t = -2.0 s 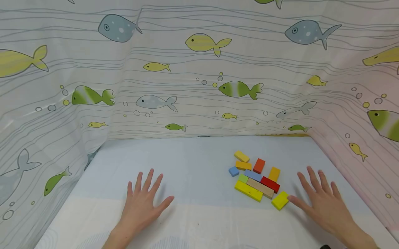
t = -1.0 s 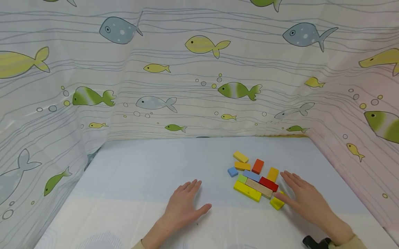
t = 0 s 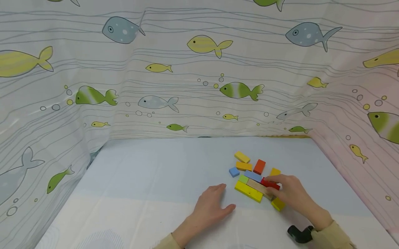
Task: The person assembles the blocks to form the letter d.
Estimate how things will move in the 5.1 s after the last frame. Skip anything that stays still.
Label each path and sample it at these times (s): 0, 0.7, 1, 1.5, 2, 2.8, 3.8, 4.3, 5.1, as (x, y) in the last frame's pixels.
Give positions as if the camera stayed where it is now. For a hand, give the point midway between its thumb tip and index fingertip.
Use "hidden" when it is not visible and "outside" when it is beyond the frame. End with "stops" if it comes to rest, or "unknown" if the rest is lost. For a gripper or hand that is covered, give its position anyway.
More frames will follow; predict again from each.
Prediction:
long yellow block: (249, 192) (249, 192) (250, 192) (253, 196) (252, 199) (238, 202) (227, 207) (219, 210) (218, 210)
long natural wood block: (259, 188) (259, 188) (258, 188) (257, 189) (256, 192) (254, 194) (254, 195) (254, 197) (250, 196)
left hand: (226, 198) (237, 196) (241, 195) (248, 198) (248, 200) (233, 204) (223, 208) (214, 211) (213, 210)
right hand: (262, 187) (261, 191) (261, 192) (256, 196) (253, 196) (249, 196) (250, 198) (251, 198) (247, 196)

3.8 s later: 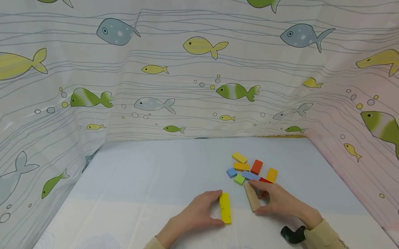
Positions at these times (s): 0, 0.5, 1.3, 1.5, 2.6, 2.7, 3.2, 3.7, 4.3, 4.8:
long yellow block: (225, 208) (217, 212) stops
long natural wood block: (252, 196) (252, 197) (248, 196) (246, 195) (222, 181) (220, 182) (217, 183) stops
left hand: (221, 209) (212, 212) stops
right hand: (248, 198) (248, 199) (244, 197) (242, 195) (218, 183) (216, 183) (212, 184) stops

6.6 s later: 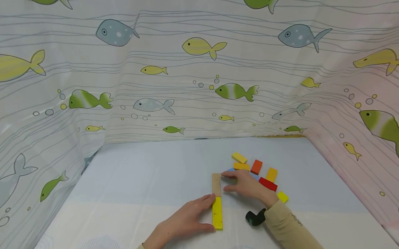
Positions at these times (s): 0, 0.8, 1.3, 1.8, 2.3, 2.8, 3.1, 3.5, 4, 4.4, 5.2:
orange-red block: (256, 167) (256, 167) (256, 167) (256, 167) (256, 167) (256, 166) (257, 166) (257, 166) (257, 165) (255, 163) (241, 163)
right hand: (218, 184) (237, 172) (246, 168) (254, 166) (255, 167) (256, 168) (256, 168) (256, 168) (256, 166) (254, 164) (240, 163)

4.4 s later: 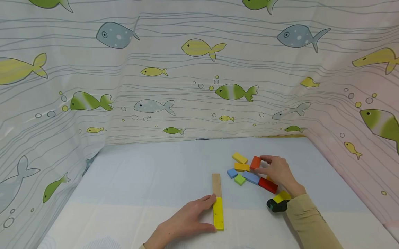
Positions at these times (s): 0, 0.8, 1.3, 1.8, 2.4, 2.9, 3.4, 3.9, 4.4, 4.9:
orange-red block: (255, 163) (241, 163) (233, 162) (223, 164) (217, 165) stops
right hand: (255, 164) (241, 164) (232, 163) (222, 165) (215, 166) stops

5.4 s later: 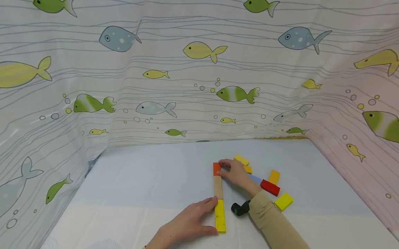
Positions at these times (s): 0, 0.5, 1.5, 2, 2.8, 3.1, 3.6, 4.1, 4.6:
right hand: (214, 168) (215, 168) (237, 158) (244, 159) (241, 160) (239, 161) (235, 161) stops

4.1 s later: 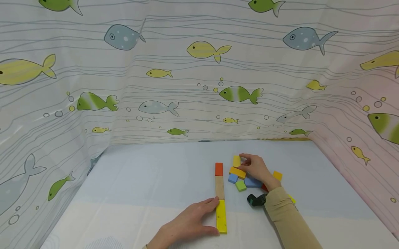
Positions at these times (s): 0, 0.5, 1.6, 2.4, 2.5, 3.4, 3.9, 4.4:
short pale yellow block: (237, 160) (237, 160) (230, 160) (222, 156) (221, 156) stops
right hand: (236, 162) (236, 161) (230, 159) (221, 156) (220, 156) (218, 157) (215, 157) (215, 159)

